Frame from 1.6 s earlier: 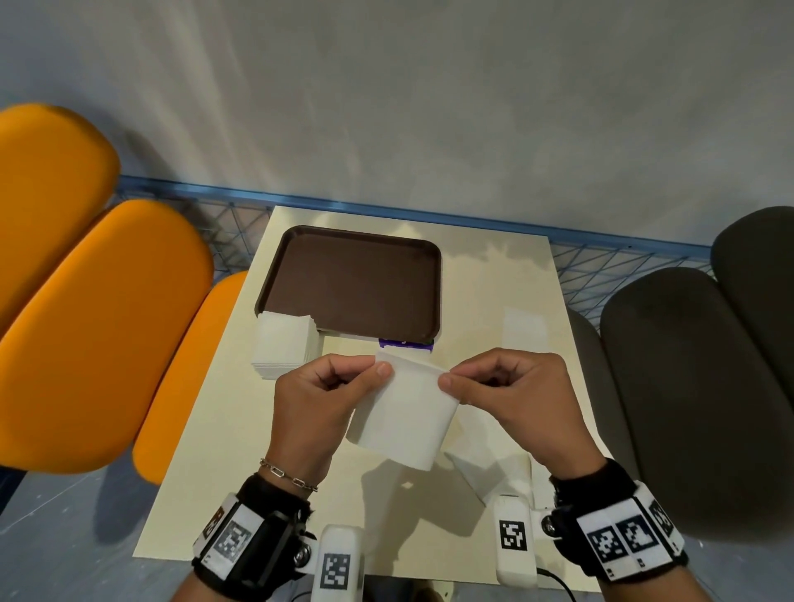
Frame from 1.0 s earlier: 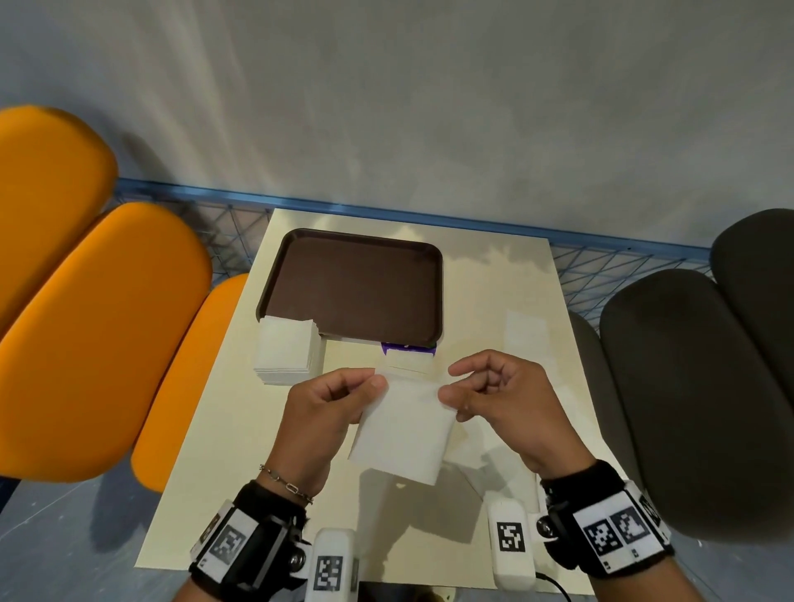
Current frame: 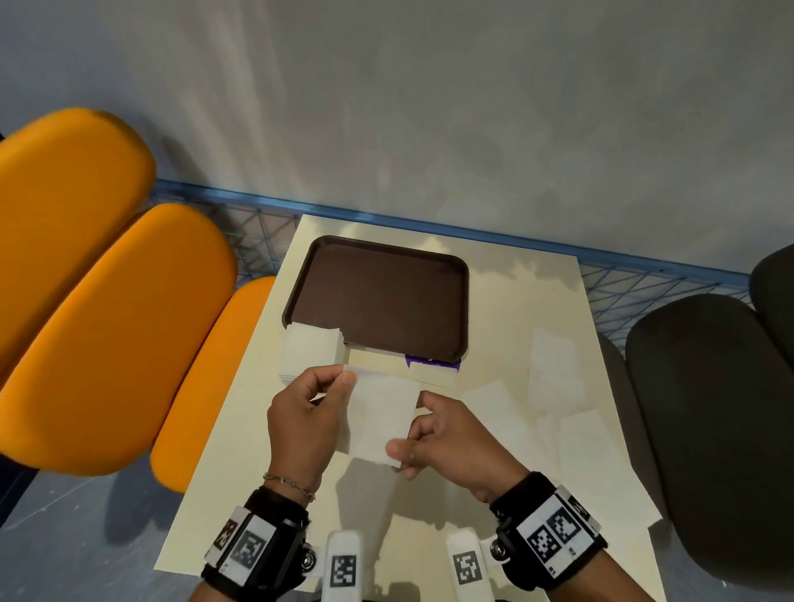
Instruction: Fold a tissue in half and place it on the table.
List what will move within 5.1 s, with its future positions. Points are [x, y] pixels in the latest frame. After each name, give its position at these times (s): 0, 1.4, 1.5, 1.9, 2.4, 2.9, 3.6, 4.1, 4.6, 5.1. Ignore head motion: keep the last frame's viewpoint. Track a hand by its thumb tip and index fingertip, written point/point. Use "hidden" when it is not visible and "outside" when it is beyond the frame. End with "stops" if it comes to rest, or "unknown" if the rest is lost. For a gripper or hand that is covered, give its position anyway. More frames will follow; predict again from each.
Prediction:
white paper tissue: [380, 416] [313, 350] stops
white paper tissue: hidden hidden hidden hidden hidden hidden [544, 441] [547, 482] [533, 494] [506, 444]
left hand: [345, 373]/[348, 371] [292, 362]/[285, 366] [291, 361]/[283, 365] [292, 363]/[271, 365] [365, 408]/[354, 406] [452, 470]/[444, 465] [477, 491]/[464, 485] [508, 422]/[535, 454] [541, 465]/[524, 462] [499, 427]/[491, 423]
right hand: [389, 447]/[390, 408] [324, 361]/[337, 361] [323, 359]/[336, 362] [328, 359]/[341, 364] [499, 448]/[529, 434] [497, 450]/[526, 431] [523, 450]/[535, 417] [558, 465]/[561, 468] [561, 467]/[572, 472] [542, 452]/[535, 432]

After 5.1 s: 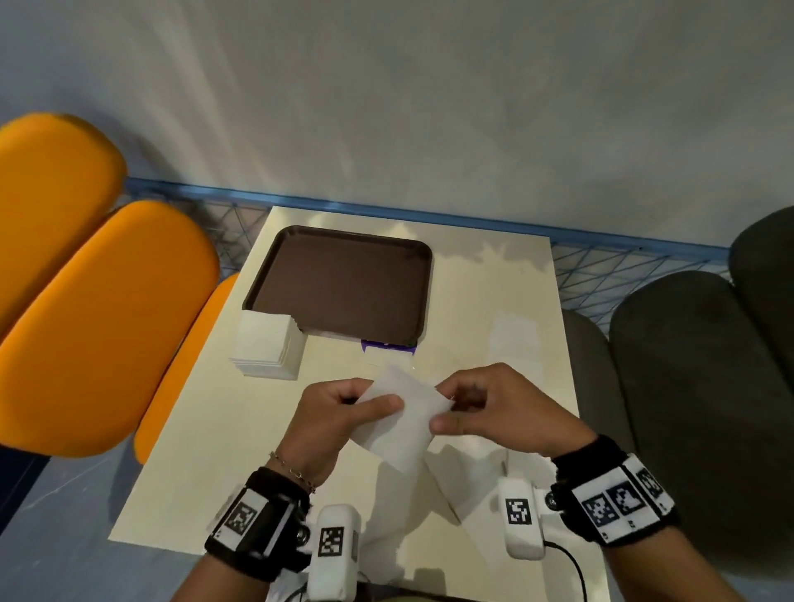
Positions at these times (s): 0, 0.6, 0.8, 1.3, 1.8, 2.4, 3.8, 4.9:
white paper tissue: [401, 418] [368, 390] [361, 385] [354, 385] [361, 396] [369, 395] [394, 417] [255, 336]
left hand: [395, 402]/[393, 399] [351, 370]/[351, 360] [341, 362]/[340, 355] [320, 356]/[323, 326] [328, 352]/[335, 346] [332, 350]/[344, 352] [347, 377]/[357, 383] [237, 357]/[236, 359]
right hand: [429, 425]/[430, 407] [391, 365]/[396, 365] [385, 355]/[388, 357] [379, 354]/[383, 351] [380, 364]/[380, 352] [399, 366]/[403, 352] [420, 439]/[420, 393] [273, 347]/[282, 347]

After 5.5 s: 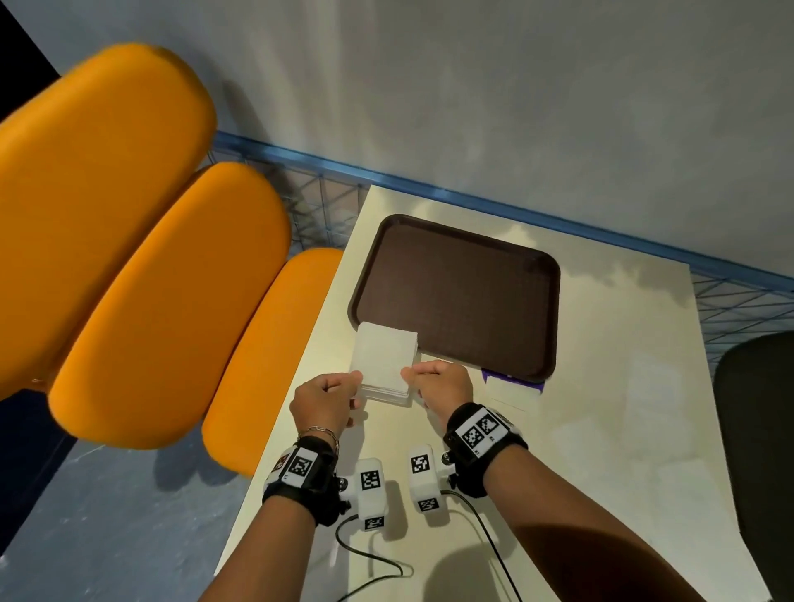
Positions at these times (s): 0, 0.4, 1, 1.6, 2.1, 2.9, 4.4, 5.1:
white paper tissue: hidden hidden [563, 539] [590, 541] [621, 564] [644, 576] [653, 574] [659, 594]
left hand: [357, 373]/[355, 380] [360, 366]/[340, 382] [551, 554]/[531, 509] [579, 536]/[568, 536] [610, 565]/[595, 529] [620, 553]/[592, 537] [580, 510]/[571, 496] [575, 507]/[547, 470]
right hand: [400, 371]/[409, 371] [431, 390]/[445, 385] [582, 581]/[589, 523] [596, 588]/[588, 555] [617, 585]/[618, 496] [645, 595]/[637, 551] [635, 521]/[642, 455] [668, 509]/[673, 489]

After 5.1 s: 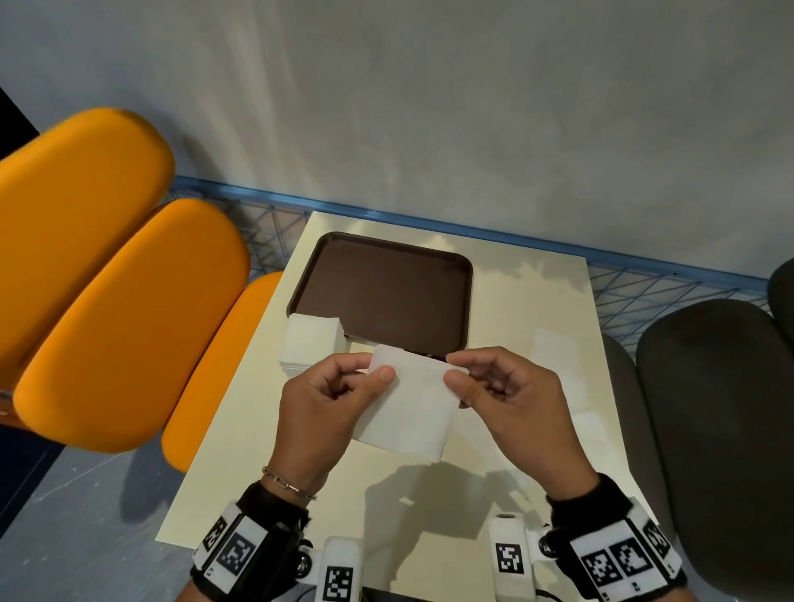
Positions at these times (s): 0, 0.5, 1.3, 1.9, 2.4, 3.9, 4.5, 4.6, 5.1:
white paper tissue: [411, 403] [414, 407] [384, 409] [319, 352] [310, 339] stops
white paper tissue: [481, 420] [481, 420] [481, 420] [481, 420] [481, 420] [481, 459] [515, 467] [527, 468] [539, 446]
left hand: [384, 376]/[377, 364] [390, 396]/[394, 404] [350, 390]/[361, 395] [305, 377]/[308, 384] [284, 352]/[283, 358] [461, 419]/[424, 403] [495, 421]/[492, 429] [510, 429]/[496, 424] [512, 465]/[560, 421]
right hand: [453, 376]/[453, 360] [454, 375]/[454, 358] [391, 434]/[396, 404] [334, 363]/[339, 365] [321, 350]/[329, 347] [471, 453]/[483, 439] [546, 472]/[541, 454] [544, 452]/[545, 447] [552, 405]/[528, 408]

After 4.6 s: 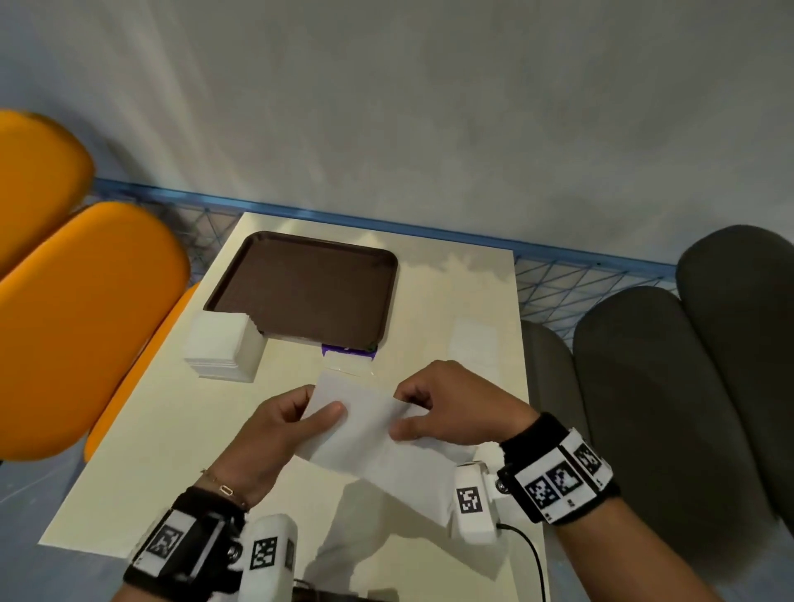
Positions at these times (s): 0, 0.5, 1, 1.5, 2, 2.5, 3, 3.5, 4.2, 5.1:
white paper tissue: [378, 444] [398, 424] [390, 417] [383, 401] [331, 380] [285, 369] [276, 366] [271, 367] [210, 383] [204, 335]
left hand: [348, 405]/[350, 403] [365, 443]/[400, 395] [392, 438]/[385, 415] [361, 389]/[364, 395] [313, 369]/[319, 357] [254, 345]/[258, 319] [239, 336]/[246, 320] [239, 335]/[243, 335] [190, 353]/[189, 357] [190, 351]/[188, 357]
right hand: [391, 428]/[396, 424] [411, 384]/[389, 387] [406, 403]/[393, 402] [411, 378]/[410, 355] [354, 357]/[360, 356] [306, 341]/[311, 340] [293, 335]/[300, 328] [301, 332]/[295, 320] [214, 396]/[234, 374] [223, 338]/[230, 339]

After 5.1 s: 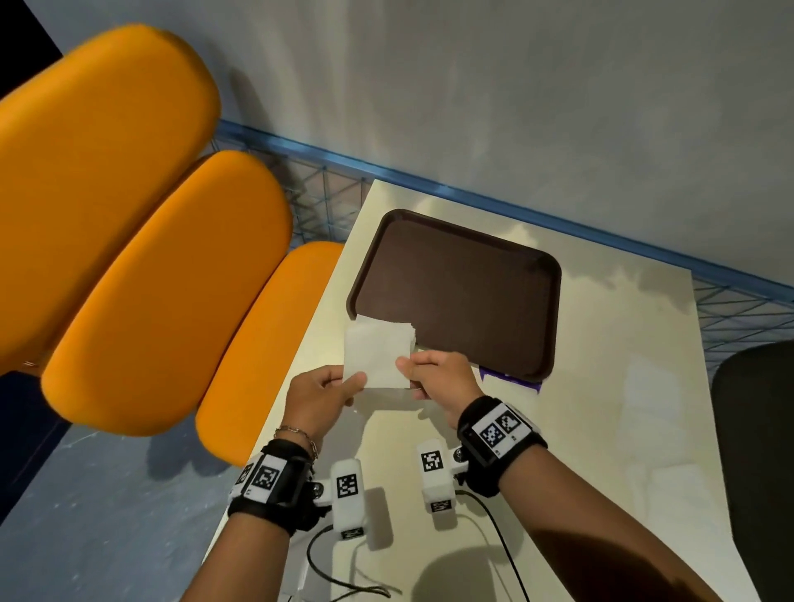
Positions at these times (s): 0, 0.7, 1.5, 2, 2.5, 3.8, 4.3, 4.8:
white paper tissue: [692, 528] [692, 528] [692, 528] [681, 532] [677, 592] [768, 585] outside outside
left hand: [364, 373]/[360, 379] [358, 365]/[346, 364] [541, 440]/[521, 431] [631, 559]/[618, 541] [689, 545]/[651, 533] [782, 537]/[771, 540] outside outside
right hand: [398, 360]/[404, 360] [393, 363]/[404, 370] [675, 551]/[738, 548] [661, 559]/[687, 546] [695, 570]/[695, 566] outside outside outside

